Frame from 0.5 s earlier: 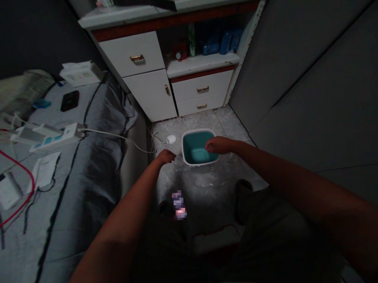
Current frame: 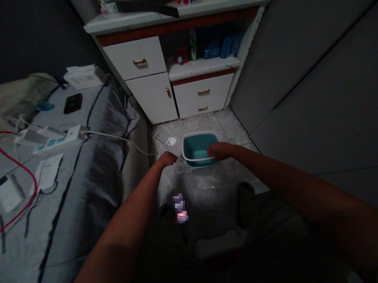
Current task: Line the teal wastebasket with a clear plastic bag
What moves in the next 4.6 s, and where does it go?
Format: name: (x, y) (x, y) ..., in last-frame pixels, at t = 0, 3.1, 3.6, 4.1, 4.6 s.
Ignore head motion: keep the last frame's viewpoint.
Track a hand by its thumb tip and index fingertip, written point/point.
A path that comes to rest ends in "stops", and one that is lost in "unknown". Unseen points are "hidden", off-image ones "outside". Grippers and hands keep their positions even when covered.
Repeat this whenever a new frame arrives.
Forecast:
clear plastic bag: (200, 181) (205, 147) hidden (210, 170) (209, 159)
white wastebasket rim ring: (200, 146) (198, 117) stops
left hand: (178, 159)/(177, 161) (150, 109)/(154, 105) unknown
right hand: (217, 160)/(210, 157) (255, 82)/(256, 87) unknown

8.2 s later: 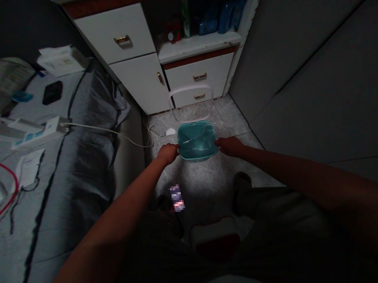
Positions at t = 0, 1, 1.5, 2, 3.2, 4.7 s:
left hand: (178, 153)/(180, 149) (176, 162)/(178, 163) (175, 154)/(176, 153) (174, 135)/(174, 135) unknown
right hand: (220, 149)/(217, 146) (224, 156)/(223, 156) (221, 148)/(220, 147) (214, 129)/(215, 135) (216, 121)/(216, 122) unknown

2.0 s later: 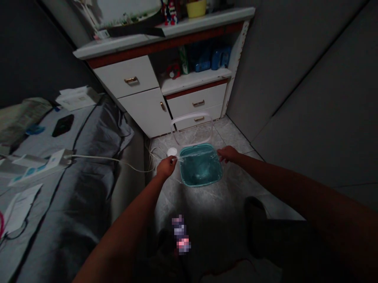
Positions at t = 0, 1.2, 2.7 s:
right hand: (217, 152)/(219, 157) (218, 143)/(218, 144) unknown

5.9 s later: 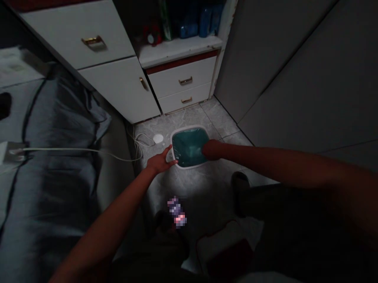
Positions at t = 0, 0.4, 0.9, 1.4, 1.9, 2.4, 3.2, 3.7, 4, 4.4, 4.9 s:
white wastebasket rim ring: (191, 147) (191, 147) (191, 147) (191, 147) (191, 147) (192, 147) (188, 133) (184, 111) stops
left hand: (178, 161)/(170, 146) (181, 154)/(173, 161) (178, 150)/(170, 132) (172, 138)/(143, 103) (181, 153)/(176, 151) (183, 182)/(182, 181) (178, 178)/(178, 173) (175, 175)/(174, 170) (172, 169)/(171, 162) (169, 165)/(170, 152) (165, 158)/(164, 155)
right hand: (207, 157)/(209, 156) (221, 170)/(225, 170) (223, 140)/(221, 127) (222, 128)/(226, 94) (215, 141)/(210, 136) (208, 172)/(206, 171) (201, 134)/(194, 138) (203, 118)/(200, 96) (208, 124)/(205, 112) (218, 147)/(209, 144) unknown

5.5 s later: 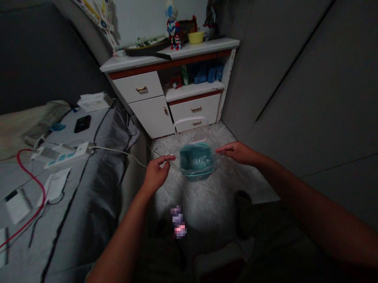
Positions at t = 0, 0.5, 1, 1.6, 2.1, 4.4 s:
clear plastic bag: (197, 160) (199, 168) (196, 182) (197, 191) (199, 184) (195, 186)
left hand: (169, 162)/(175, 158) (137, 183)/(135, 175) (154, 169)/(152, 162) (167, 174)/(168, 173) (170, 163)/(171, 162) (134, 113)/(164, 133)
right hand: (221, 154)/(214, 153) (267, 172)/(250, 160) (232, 159)/(229, 155) (223, 168)/(220, 166) (222, 149)/(222, 149) (228, 106)/(217, 131)

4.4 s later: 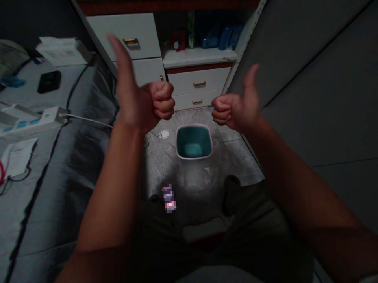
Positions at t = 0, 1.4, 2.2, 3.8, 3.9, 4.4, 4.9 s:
clear plastic bag: (195, 175) (191, 176) (186, 179) (194, 176) (193, 177) (191, 177) (190, 176)
white wastebasket rim ring: (194, 141) (195, 142) (195, 140) hidden (193, 136) (193, 116) (192, 108)
left hand: (114, 67)/(160, 106) (164, 145)/(166, 145) (167, 149)/(167, 154) (169, 150)/(167, 154) (171, 149)/(169, 154) stops
right hand: (254, 76)/(231, 111) (202, 159)/(202, 160) (210, 154)/(203, 158) unknown

